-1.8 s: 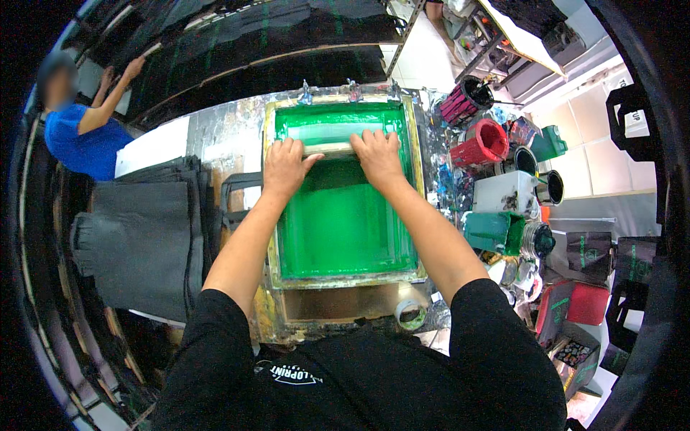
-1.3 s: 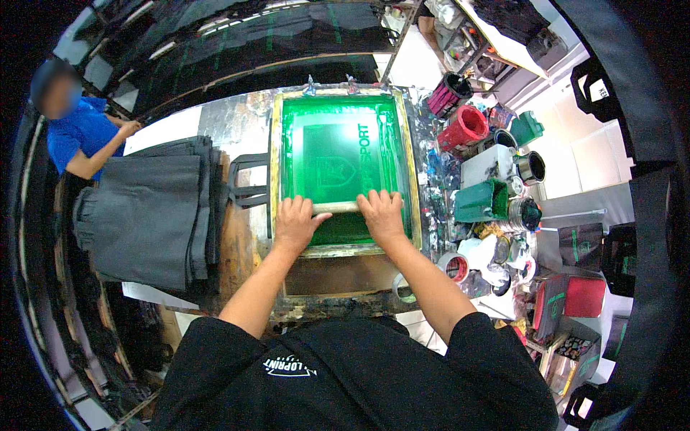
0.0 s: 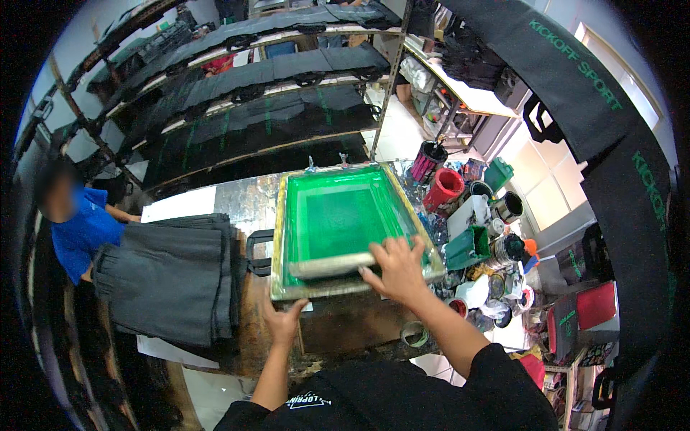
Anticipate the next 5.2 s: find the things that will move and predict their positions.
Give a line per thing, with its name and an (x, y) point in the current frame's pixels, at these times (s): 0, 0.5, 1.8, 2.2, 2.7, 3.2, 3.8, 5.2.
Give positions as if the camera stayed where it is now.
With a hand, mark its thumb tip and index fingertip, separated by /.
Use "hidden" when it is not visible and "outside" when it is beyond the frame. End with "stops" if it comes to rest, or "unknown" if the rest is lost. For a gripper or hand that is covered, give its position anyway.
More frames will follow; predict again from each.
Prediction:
wooden squeegee: (343, 264) (335, 174) (338, 163) (331, 163) (333, 160) (336, 163) (334, 164) (341, 256)
green-inked screen printing frame: (347, 224) (345, 200) (352, 181) (348, 182) (346, 180) (346, 184) (341, 193) (339, 227)
black tote bag: (261, 253) (346, 254) (187, 236) (148, 144) stops
black tote bag: (164, 280) (164, 280) (164, 280) (164, 280) (164, 280) (186, 265) (323, 252) (263, 249)
left hand: (304, 300)/(269, 280) (299, 279)/(269, 275) (141, 286)/(144, 289) (191, 325)/(167, 314) (200, 322)/(189, 309) (212, 285)/(210, 287) (362, 324)/(350, 288) (251, 292)/(282, 279)
right hand: (362, 271)/(373, 249) (346, 174)/(374, 164) (353, 165)/(380, 157) (358, 161)/(381, 152) (358, 158)/(382, 150) (353, 161)/(383, 156) (345, 163)/(373, 152) (376, 263)/(376, 238)

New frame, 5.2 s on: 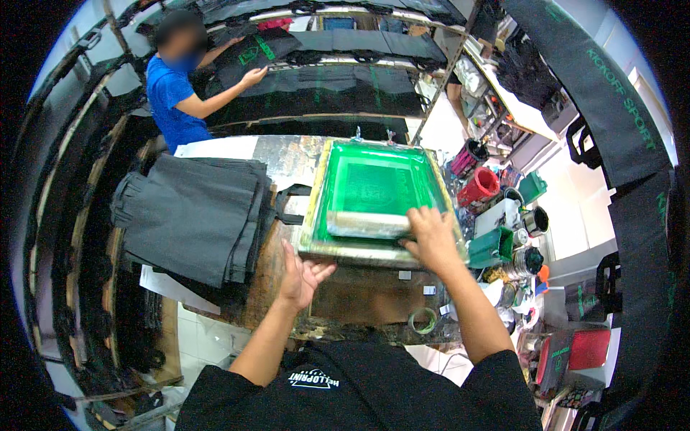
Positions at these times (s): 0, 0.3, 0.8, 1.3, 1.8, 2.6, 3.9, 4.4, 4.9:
wooden squeegee: (375, 224) (373, 236) (370, 236) (372, 172) (373, 156) (370, 178) (366, 268) (386, 209) (393, 129)
green-inked screen printing frame: (379, 196) (376, 209) (377, 213) (376, 220) (373, 223) (378, 212) (378, 212) (384, 188) (394, 160)
black tote bag: (293, 205) (293, 205) (293, 205) (293, 205) (293, 205) (293, 205) (293, 205) (293, 205) (375, 226)
left hand: (279, 238)/(310, 236) (296, 258)/(321, 265) (299, 263)/(314, 270) (296, 266)/(312, 277) (313, 276)/(305, 305) (361, 181)/(345, 175) (317, 290)/(306, 264) (332, 235)/(300, 208) (326, 251)/(304, 236)
right hand: (407, 239)/(412, 215) (403, 254)/(404, 228) (398, 250)/(399, 231) (396, 185)/(396, 164) (394, 167)/(394, 148) (392, 183)/(388, 175) (391, 281)/(389, 264) (405, 222)/(425, 208) (413, 131)/(439, 134)

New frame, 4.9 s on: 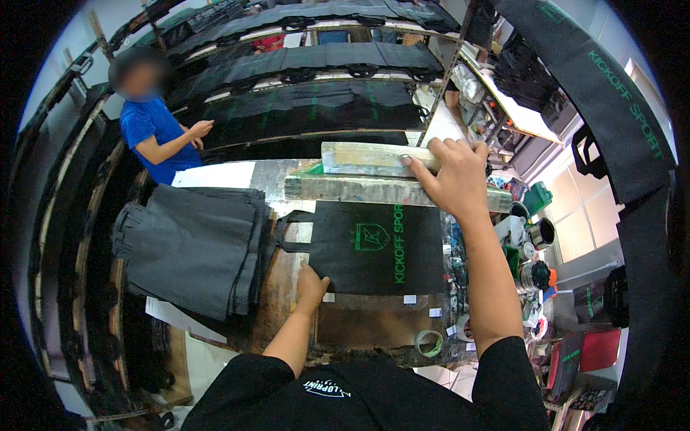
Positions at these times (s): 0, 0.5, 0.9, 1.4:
wooden squeegee: (386, 158) (383, 140) (384, 151) (384, 158)
green-inked screen printing frame: (390, 185) (386, 171) (392, 173) (398, 176)
black tote bag: (375, 248) (321, 223) (211, 200) (203, 197)
left hand: (327, 277)/(305, 263) (243, 189)/(246, 198) (152, 242)/(159, 246) (209, 285)/(183, 269)
right hand: (407, 160)/(436, 160) (406, 141)/(433, 142) (408, 152)/(434, 151) (413, 161)/(438, 158)

